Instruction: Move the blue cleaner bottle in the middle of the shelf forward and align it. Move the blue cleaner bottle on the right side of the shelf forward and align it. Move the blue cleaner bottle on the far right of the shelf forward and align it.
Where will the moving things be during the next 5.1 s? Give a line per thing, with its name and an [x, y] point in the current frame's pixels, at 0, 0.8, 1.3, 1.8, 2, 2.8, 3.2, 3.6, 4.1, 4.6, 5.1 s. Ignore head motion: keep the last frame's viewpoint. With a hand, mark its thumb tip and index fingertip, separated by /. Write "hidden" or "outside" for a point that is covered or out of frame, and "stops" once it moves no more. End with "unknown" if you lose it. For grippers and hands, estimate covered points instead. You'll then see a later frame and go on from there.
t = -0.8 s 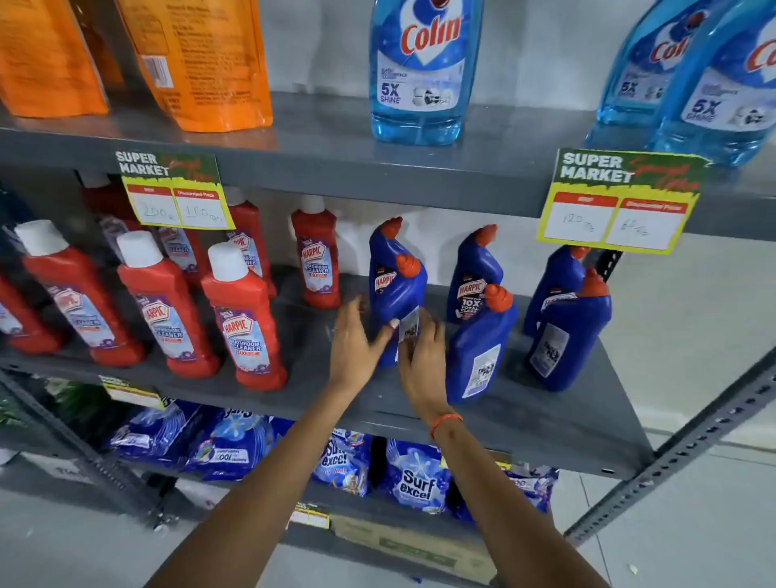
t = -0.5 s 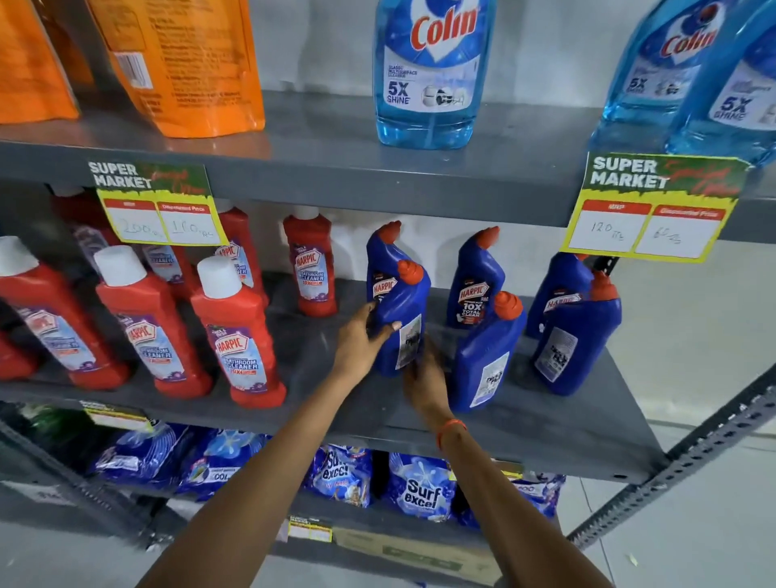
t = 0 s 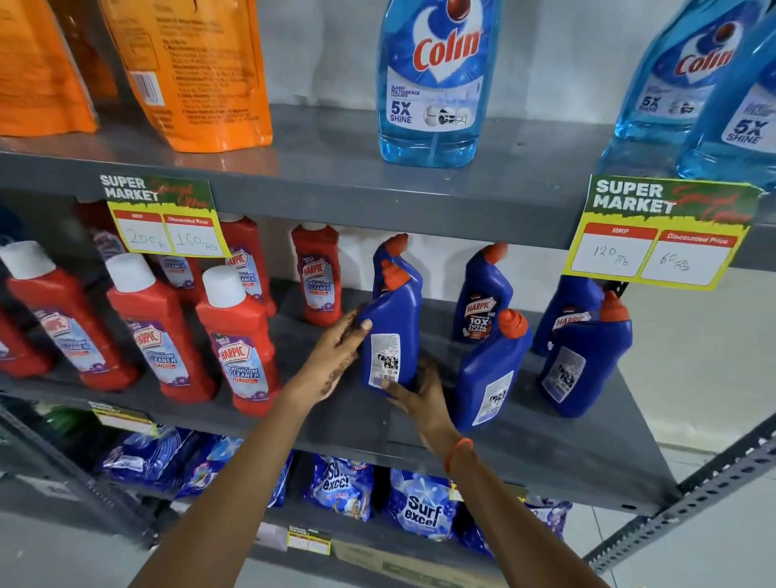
blue Harpic cleaner bottle: [392, 332] [390, 334] [380, 337] stops
blue Harpic cleaner bottle: [491, 373] [491, 373] [491, 373] [485, 364] [481, 366] [473, 344] [485, 366] stops
blue Harpic cleaner bottle: [584, 360] [584, 360] [584, 360] [584, 360] [584, 360] [584, 360] [584, 360] [584, 360] [587, 353] [602, 358] [617, 361]
left hand: [373, 327]/[373, 312] [388, 339]/[386, 315] [386, 344]/[374, 311] [460, 334]/[424, 288] [513, 380]/[478, 347] [506, 338]/[488, 323] [491, 372]/[488, 345] [520, 376]/[470, 300] [607, 374]/[570, 317] [616, 358]/[599, 330] [635, 344]/[610, 342]
right hand: [380, 382]/[400, 362] [382, 379]/[406, 351] [374, 382]/[400, 356] [486, 358]/[512, 326] [494, 398]/[512, 370] [473, 407]/[501, 357] [480, 412]/[502, 375] [498, 403]/[519, 366] [571, 391]/[598, 377] [584, 392]/[596, 378] [575, 401]/[629, 370]

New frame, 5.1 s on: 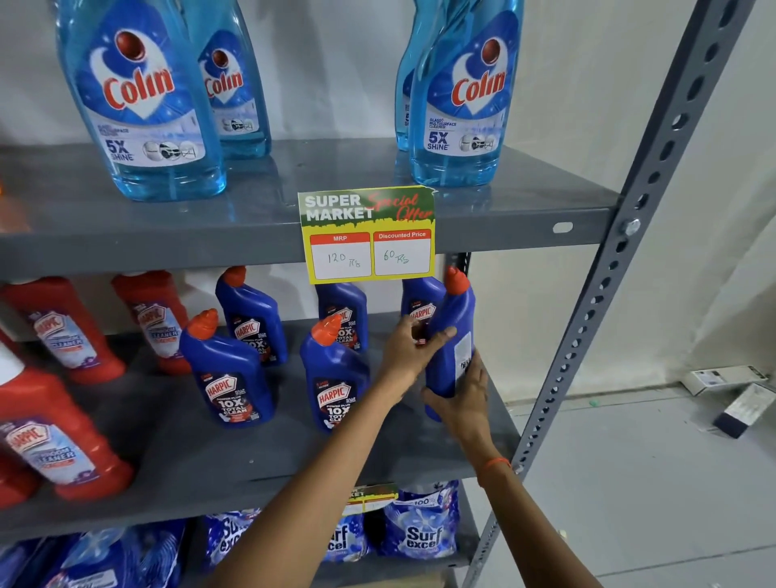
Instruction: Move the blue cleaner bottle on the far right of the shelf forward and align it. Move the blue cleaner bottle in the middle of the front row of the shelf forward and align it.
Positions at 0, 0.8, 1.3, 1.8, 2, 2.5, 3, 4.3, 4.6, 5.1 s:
blue Harpic cleaner bottle: [227, 373] [227, 373] [227, 373] [227, 373] [227, 373] [227, 373] [227, 373] [230, 366] [243, 364] [242, 395]
blue Harpic cleaner bottle: [335, 376] [335, 376] [335, 376] [335, 376] [335, 376] [335, 376] [340, 373] [341, 410] stops
blue Harpic cleaner bottle: [450, 343] [434, 349] [438, 353] [455, 389] stops
left hand: [450, 326]/[435, 328] [434, 338]/[422, 325] [437, 386]/[427, 368] [448, 431]/[433, 405] [448, 434]/[429, 400] [363, 381]/[306, 353] [336, 422]/[320, 400] [224, 389]/[193, 374] [222, 399]/[219, 390] [209, 438]/[213, 428]
right hand: [419, 389]/[463, 348] [451, 377]/[450, 349] [459, 388]/[453, 370] [481, 422]/[474, 407] [483, 422]/[482, 396] [397, 390]/[409, 349] [368, 401]/[364, 394] [221, 391]/[235, 348] [237, 400]/[263, 373] [243, 438]/[261, 415]

